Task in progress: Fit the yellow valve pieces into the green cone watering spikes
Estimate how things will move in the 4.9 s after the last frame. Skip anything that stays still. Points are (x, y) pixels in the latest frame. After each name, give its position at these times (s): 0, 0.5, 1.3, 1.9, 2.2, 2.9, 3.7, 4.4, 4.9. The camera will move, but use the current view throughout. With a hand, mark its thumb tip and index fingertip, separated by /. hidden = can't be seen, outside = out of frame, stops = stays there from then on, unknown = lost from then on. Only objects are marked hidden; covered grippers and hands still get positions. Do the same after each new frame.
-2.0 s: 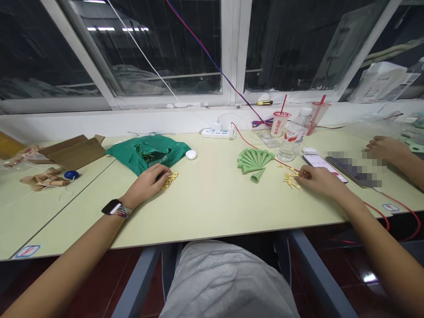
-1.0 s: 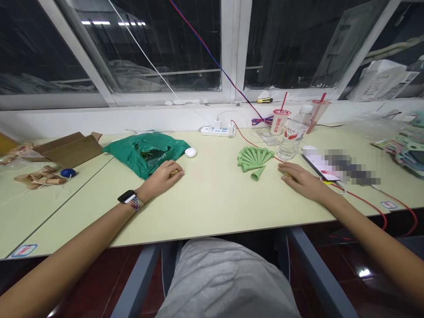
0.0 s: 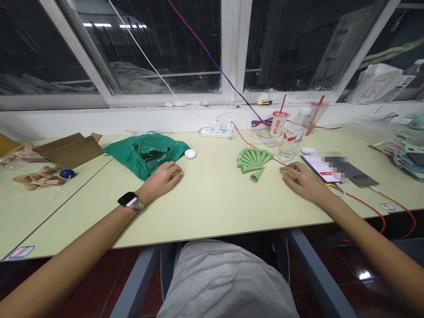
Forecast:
green cone watering spike: (256, 175) (256, 175) (256, 175) (256, 175) (252, 179) (186, 146) (178, 149) (205, 165) (207, 169)
yellow valve piece: hidden hidden hidden hidden hidden hidden (187, 171) (209, 159) (210, 161)
left hand: (183, 174)/(183, 176) (182, 173)/(183, 176) (182, 173)/(182, 176) (182, 173)/(182, 175) (177, 169)/(179, 169) (184, 138)/(183, 139) (175, 143)/(173, 144) (203, 161)/(206, 153) (204, 166)/(206, 157)
right hand: (285, 177)/(280, 170) (285, 176)/(280, 168) (284, 172)/(279, 165) (269, 176)/(260, 171) (258, 179)/(254, 178) (195, 152)/(194, 154) (188, 172)/(186, 173) (213, 161)/(211, 160) (212, 163)/(211, 161)

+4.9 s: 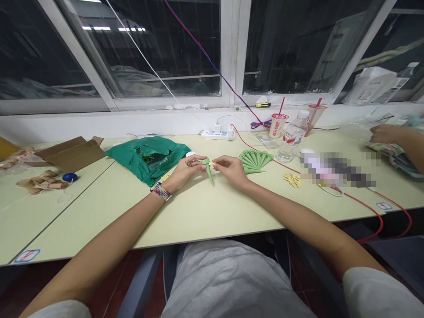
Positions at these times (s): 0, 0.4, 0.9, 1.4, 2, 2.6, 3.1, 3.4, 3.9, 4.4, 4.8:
yellow valve piece: hidden hidden hidden hidden (288, 174) (256, 158) (220, 163) (218, 167) (217, 172) stops
left hand: (206, 168)/(207, 159) (207, 169)/(208, 162) (208, 169)/(208, 163) (210, 166)/(210, 157) (212, 168)/(210, 158) (212, 169)/(211, 159) (211, 170)/(210, 160) (213, 171)/(211, 162) (215, 173)/(213, 164) stops
right hand: (213, 165)/(212, 163) (212, 168)/(212, 165) (212, 168)/(213, 167) (212, 169)/(212, 164) (289, 173)/(288, 174) (258, 160)/(253, 160) (222, 167)/(220, 163) (217, 170)/(221, 166) (217, 174)/(220, 172) (219, 170)/(221, 173) (221, 168)/(225, 178)

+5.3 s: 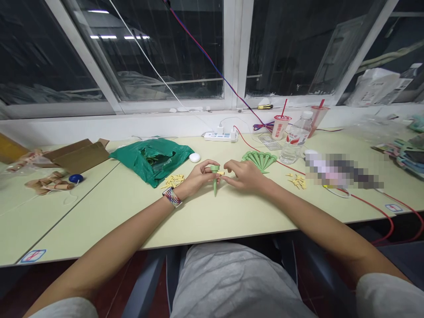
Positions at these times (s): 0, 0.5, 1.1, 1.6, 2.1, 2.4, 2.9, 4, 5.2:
green cone watering spike: (215, 178) (216, 178) (217, 177) (216, 176) (214, 169) (214, 167) (216, 155) (219, 155) (219, 155)
green cone watering spike: (257, 171) (257, 171) (257, 171) (257, 171) (257, 171) (257, 171) (257, 171) (248, 174) (174, 153)
yellow valve piece: (219, 172) (220, 172) hidden hidden (218, 165) (219, 164) hidden (223, 156) (223, 156)
left hand: (220, 175)/(219, 166) (221, 176)/(221, 167) (222, 175)/(219, 166) (222, 174)/(219, 165) (220, 169)/(213, 161) (217, 165)/(212, 159) (208, 166)/(206, 161) (210, 167)/(210, 164) (174, 142)/(173, 143)
right hand: (223, 177)/(225, 172) (221, 176)/(224, 176) (223, 172)/(225, 178) (223, 173)/(225, 177) (217, 178)/(226, 176) (219, 179)/(221, 175) (216, 163)/(215, 162) (255, 176)/(253, 174) (190, 182)/(188, 184)

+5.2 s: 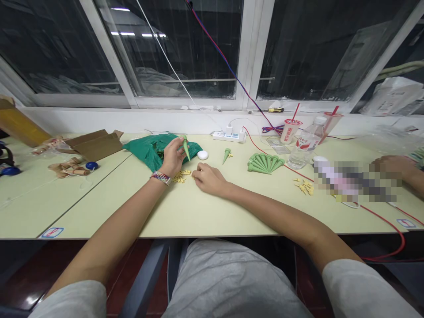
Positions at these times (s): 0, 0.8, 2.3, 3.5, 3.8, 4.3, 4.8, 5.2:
green cone watering spike: (186, 148) (220, 165) (223, 167) stops
yellow valve piece: (191, 174) (226, 162) stops
left hand: (185, 138)/(183, 139) (220, 166)/(222, 154) (223, 167)/(223, 155) (225, 170)/(224, 160) (224, 169)/(224, 160) (224, 170)/(224, 160) (224, 163)/(225, 153) (224, 165)/(224, 158)
right hand: (197, 178)/(194, 180) (228, 167)/(227, 164) (226, 164)/(228, 162) (223, 171)/(227, 167) (223, 171)/(227, 168) (223, 171)/(229, 168) (244, 165)/(243, 160) (303, 180)/(299, 179)

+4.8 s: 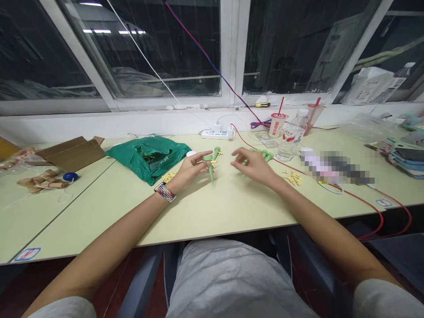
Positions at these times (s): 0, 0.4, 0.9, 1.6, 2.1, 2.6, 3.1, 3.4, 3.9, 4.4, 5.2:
green cone watering spike: (211, 169) (211, 170) (209, 169) (210, 171) (211, 171) (211, 171) (212, 173) (212, 172) (212, 167) (212, 166) (221, 156)
yellow valve piece: hidden (286, 171) (268, 166) (219, 166) (218, 167) (220, 167) (220, 169) (219, 169) (219, 168) (219, 168) hidden
left hand: (212, 163)/(214, 152) (213, 165)/(213, 158) (215, 168)/(213, 159) (217, 170)/(213, 161) (218, 170)/(214, 161) (218, 171)/(214, 162) (219, 171)/(216, 163) (219, 171)/(216, 163) (219, 171)/(216, 162) (219, 170)/(216, 159) (209, 165)/(208, 158)
right hand: (233, 164)/(232, 158) (292, 173)/(288, 172) (273, 168)/(270, 166) (222, 170)/(220, 168) (219, 170)/(220, 169) (221, 165)/(224, 173) (217, 170)/(220, 172) (218, 166)/(222, 175) (218, 165)/(223, 174) (217, 165)/(221, 172) (230, 155)/(229, 154)

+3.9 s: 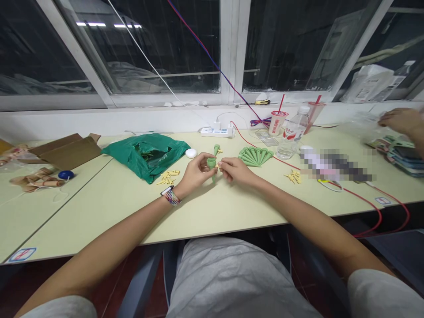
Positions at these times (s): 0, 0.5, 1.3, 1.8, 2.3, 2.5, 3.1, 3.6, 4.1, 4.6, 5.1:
green cone watering spike: (212, 165) (213, 163) (221, 154) (214, 151) stops
green cone watering spike: (246, 162) (246, 162) (246, 162) (246, 162) (246, 162) (243, 162) (234, 165) (178, 141) (167, 141) (175, 144) (205, 160)
yellow valve piece: (217, 166) (217, 165) hidden hidden (219, 152) (219, 152) (219, 152) (219, 152) (219, 152) (219, 152) hidden
yellow valve piece: hidden hidden hidden hidden hidden hidden hidden hidden (175, 173) (190, 183) (215, 157)
left hand: (219, 169)/(216, 159) (219, 168)/(216, 157) (209, 162)/(207, 156) (208, 164)/(208, 158) (209, 164)/(209, 160) (209, 164)/(209, 161) (214, 165)/(214, 160) (178, 137)/(174, 136) (166, 133)/(164, 137) (175, 139)/(173, 138) (205, 158)/(207, 145)
right hand: (218, 163)/(223, 172) (217, 162)/(221, 169) (229, 153)/(229, 152) (221, 150)/(223, 148) (252, 163)/(251, 163) (249, 166)/(248, 164) (237, 169)/(238, 170) (195, 159)/(195, 162) (178, 173)/(176, 175) (196, 182)/(191, 185) (217, 157)/(216, 157)

